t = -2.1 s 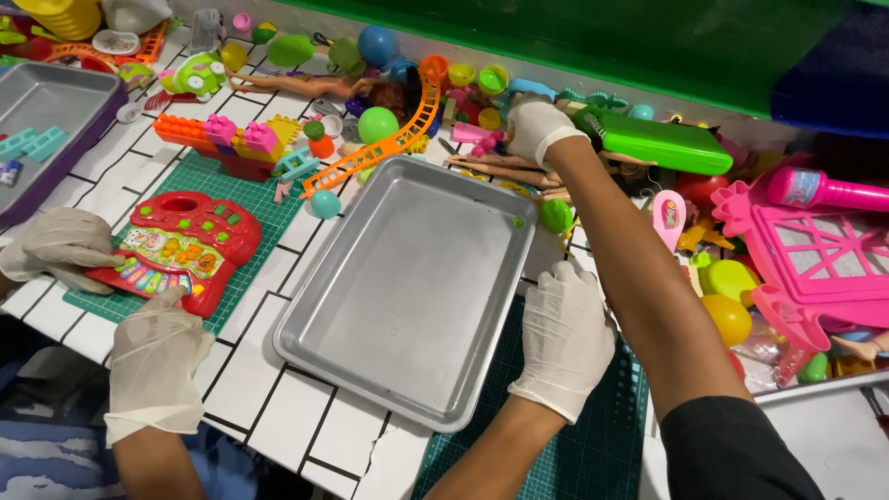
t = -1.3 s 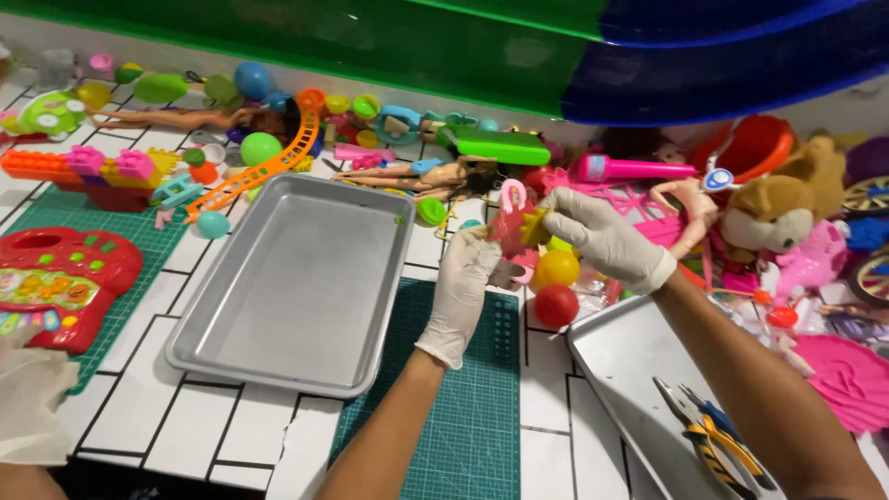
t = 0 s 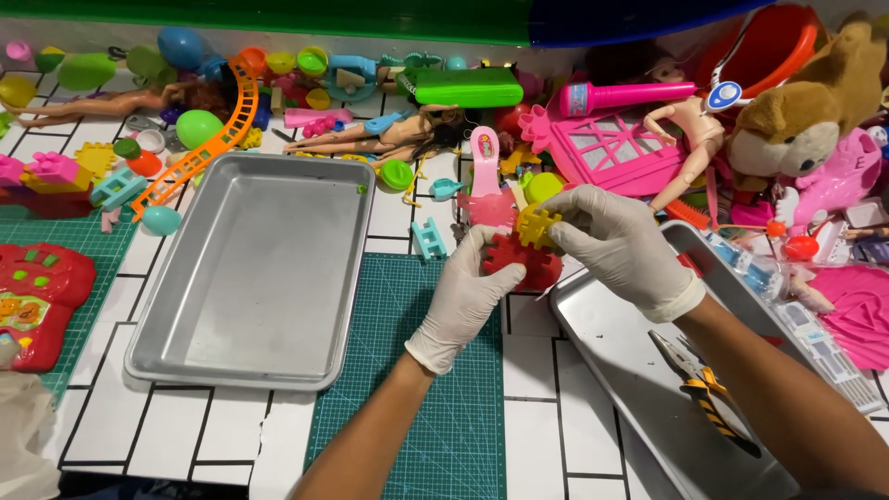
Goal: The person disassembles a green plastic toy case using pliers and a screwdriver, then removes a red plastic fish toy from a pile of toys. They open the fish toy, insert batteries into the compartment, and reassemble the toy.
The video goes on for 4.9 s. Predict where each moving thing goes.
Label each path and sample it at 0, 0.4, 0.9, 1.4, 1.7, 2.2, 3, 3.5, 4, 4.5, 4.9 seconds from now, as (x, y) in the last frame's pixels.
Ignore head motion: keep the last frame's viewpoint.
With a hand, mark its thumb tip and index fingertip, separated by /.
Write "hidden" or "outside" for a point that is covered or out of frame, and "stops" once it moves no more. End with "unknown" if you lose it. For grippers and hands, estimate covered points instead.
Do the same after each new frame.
yellow gear-shaped piece: (536, 225) (527, 229) (527, 226) (506, 172) hidden hidden hidden hidden hidden hidden hidden
red gear-shaped piece: (515, 257) (502, 257) (500, 256) (463, 244) (421, 224) (401, 202) (404, 201) (415, 200) (421, 203) (426, 202) (434, 203)
yellow and white toy airplane: (518, 160) (518, 160) (518, 160) (518, 160) (518, 160) (518, 160) (518, 160) (518, 160) (505, 155) (492, 150) (506, 153)
left hand: (530, 266)/(515, 239) (523, 250)/(518, 235) (524, 257)/(514, 234) (464, 243)/(455, 223) (422, 230)/(404, 199) (444, 243)/(415, 199) (443, 249)/(414, 198) (443, 225)/(414, 180) (444, 229)/(423, 191) (449, 230)/(432, 196) (455, 230)/(436, 194)
right hand: (540, 227)/(535, 203) (534, 231)/(529, 207) (535, 220)/(530, 199) (519, 183)/(509, 155) (505, 164)/(495, 149) (497, 201)/(481, 170) (515, 175)/(513, 154) (516, 142)/(507, 136) (530, 132)/(518, 135) (491, 160)/(489, 151) (510, 133)/(500, 110)

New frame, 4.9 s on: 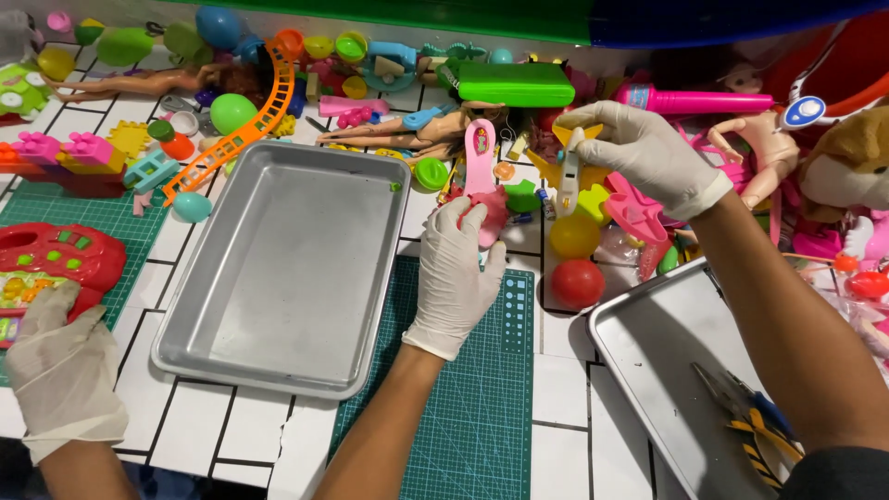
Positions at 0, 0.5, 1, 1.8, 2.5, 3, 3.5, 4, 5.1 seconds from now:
yellow and white toy airplane: (569, 174) (526, 236) (610, 256) (605, 300) (613, 311) (630, 326) (669, 365) (646, 368) (576, 171)
left hand: (497, 245)/(481, 206) (535, 263)/(516, 223) (556, 290)/(549, 248) (602, 340)/(600, 285) (609, 338)/(601, 291) (628, 361)/(615, 315) (670, 397)/(620, 385) (659, 400)/(657, 351) (663, 241)/(687, 177)
right hand: (569, 147)/(560, 120) (552, 218)/(545, 199) (660, 246)/(652, 218) (632, 296)/(639, 277) (653, 313)/(640, 282) (673, 320)/(667, 305) (727, 365)/(711, 339) (694, 377)/(696, 358) (757, 413)/(739, 401)

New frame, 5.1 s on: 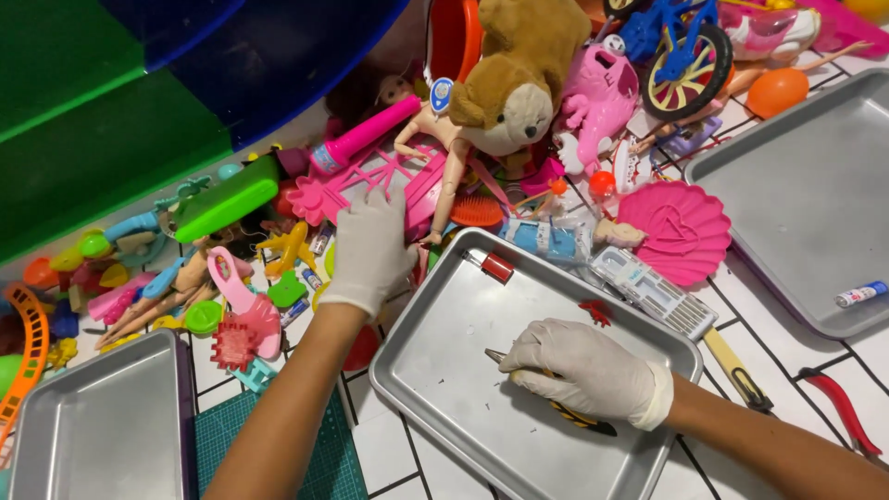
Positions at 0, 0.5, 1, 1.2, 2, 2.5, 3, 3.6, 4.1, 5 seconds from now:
pink drawing board: (382, 185) (385, 151) (398, 99) (392, 98) (403, 96) (381, 104) (377, 103) (361, 89) (355, 94) (346, 101)
pink toy microphone: (364, 136) (354, 109) hidden hidden hidden hidden hidden hidden hidden hidden
unclothed doll with brown hair: (444, 136) (445, 117) (430, 74) (427, 71) (425, 56) (403, 49) (404, 46) (382, 39) (374, 45) (383, 28)
left hand: (417, 248)/(392, 190) (373, 175)/(376, 168) (359, 115)/(363, 103) (364, 111)/(364, 100) (368, 111)/(372, 111) (319, 122)/(328, 109) (307, 114)/(315, 100) (300, 108)/(306, 100) (293, 114)/(301, 108) (282, 115)/(288, 105)
right hand: (515, 375)/(503, 370) (507, 381)/(506, 377) (510, 382)/(508, 379) (510, 381)/(508, 379) (511, 380)/(506, 375) (512, 378)/(506, 373) (515, 384)/(504, 375) (450, 154)/(453, 151) (451, 169)/(419, 126) (423, 129)/(434, 108)

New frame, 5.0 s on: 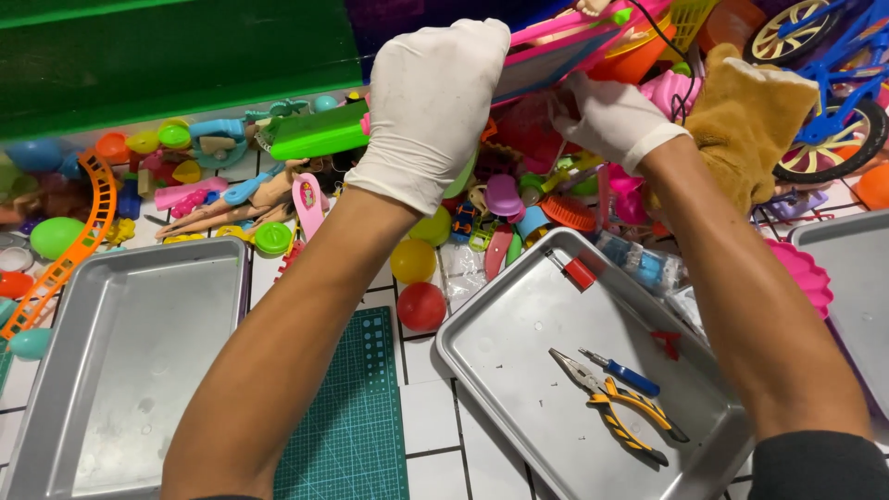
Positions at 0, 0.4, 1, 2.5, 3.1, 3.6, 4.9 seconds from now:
pink drawing board: (528, 67) (524, 64) (494, 91) hidden (482, 202) stops
unclothed doll with brown hair: (594, 7) outside (561, 42) (571, 128) stops
red plastic fish toy: (545, 125) (611, 117) (665, 113) (462, 221) (474, 246) (455, 257) (300, 190)
red battery cover: hidden hidden hidden (552, 355) (533, 380) (522, 394) (348, 290)
white string: (563, 132) (660, 112) outside (507, 423) (630, 300) (638, 253) (404, 445)
yellow-green plastic toy piece: (569, 169) (584, 196) (723, 221) (434, 392) (544, 357) (668, 482) (645, 429)
left hand: (465, 62)/(479, 54) (456, 67)/(472, 54) (434, 122)/(438, 112) (346, 369)/(402, 216) (500, 385)/(453, 239) (390, 294)/(433, 194) (143, 301)/(277, 168)
right hand: (557, 118)/(571, 102) (672, 97)/(670, 76) (883, 46)/(822, 37) (649, 434)/(605, 235) (594, 340)/(649, 307) (732, 242)/(708, 253) (668, 418)/(675, 414)

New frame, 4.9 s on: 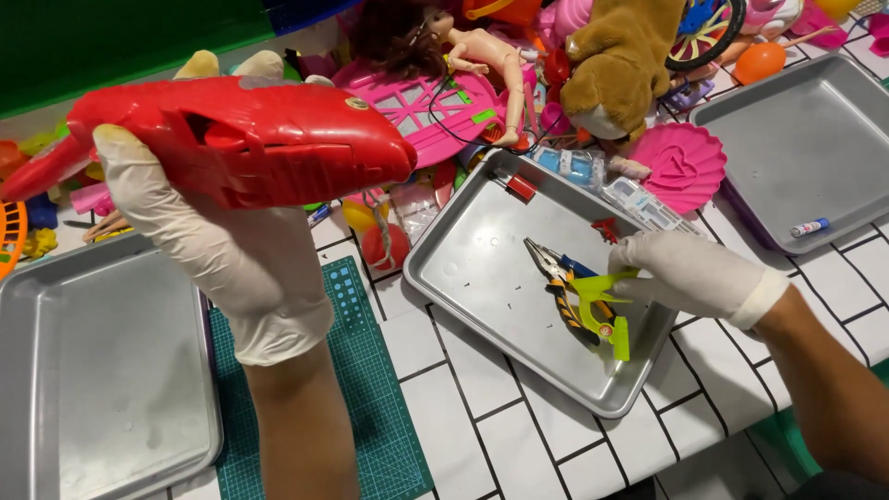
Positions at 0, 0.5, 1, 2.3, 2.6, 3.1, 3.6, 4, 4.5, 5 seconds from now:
red plastic fish toy: (236, 139) (285, 125) (400, 142) (444, 163) (432, 164) (459, 176) (601, 201) (572, 179) (561, 160) (519, 144)
red battery cover: (306, 169) (376, 133) (502, 157) (546, 181) (545, 180) (564, 181) hidden hidden hidden (653, 133)
white string: (382, 236) (365, 246) (391, 226) (512, 222) stops
yellow-green plastic toy piece: (600, 306) (464, 46) stops
left hand: (113, 158)/(210, 67) (191, 144)/(219, 61) (351, 156)/(348, 72) (451, 181)/(407, 105) (475, 175)/(380, 89) (504, 220)/(446, 165) (509, 256)/(489, 131) (556, 249)/(479, 111) (548, 237)/(492, 85) (521, 204)/(492, 87)
right hand: (616, 290)/(622, 287) (525, 40)/outside (528, 170)/(578, 112) (516, 193)/(577, 154) (523, 203)/(575, 149) (573, 192)/(628, 72) (713, 185)/(744, 54) (634, 203)/(700, 100) (638, 154)/(671, 110) (653, 136)/(706, 115)

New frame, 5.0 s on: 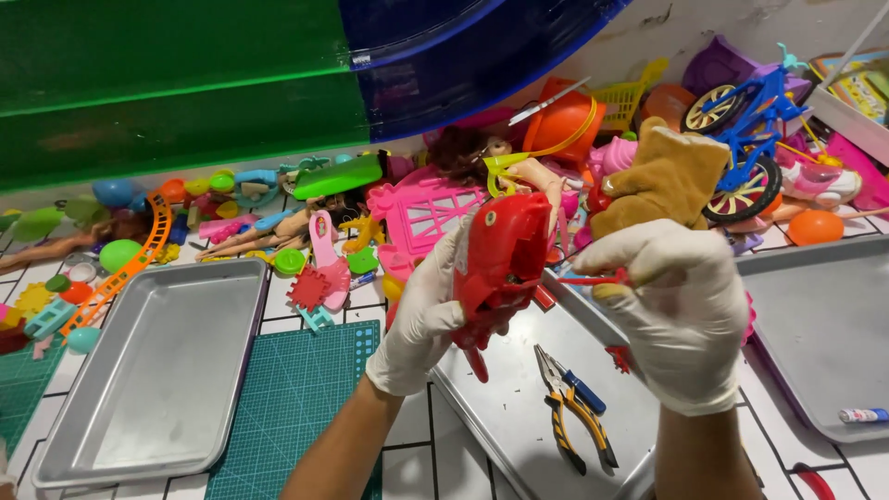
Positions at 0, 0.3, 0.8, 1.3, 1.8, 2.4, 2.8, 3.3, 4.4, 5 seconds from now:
red plastic fish toy: (497, 264) (503, 288) (502, 301) (523, 321) (537, 326) (553, 343) (555, 344) (560, 349) (563, 363) (566, 365)
red battery cover: (594, 279) (630, 261) (594, 283) (605, 319) (608, 310) (619, 318) (626, 323) (636, 329) hidden hidden
left hand: (472, 311)/(496, 215) (460, 333)/(517, 232) (444, 344)/(514, 230) (473, 358)/(535, 246) (494, 367)/(543, 252) (523, 379)/(553, 262) (511, 376)/(572, 282) (517, 384)/(576, 288) (519, 397)/(567, 284) (509, 394)/(580, 301)
right hand: (595, 281)/(636, 274) (625, 259)/(635, 243) (587, 283)/(596, 265) (588, 312)/(608, 294) (594, 308)/(613, 287) (601, 316)/(614, 301) (607, 324)/(626, 296) (615, 329)/(637, 298) (611, 342)/(634, 318) (628, 353)/(638, 317)

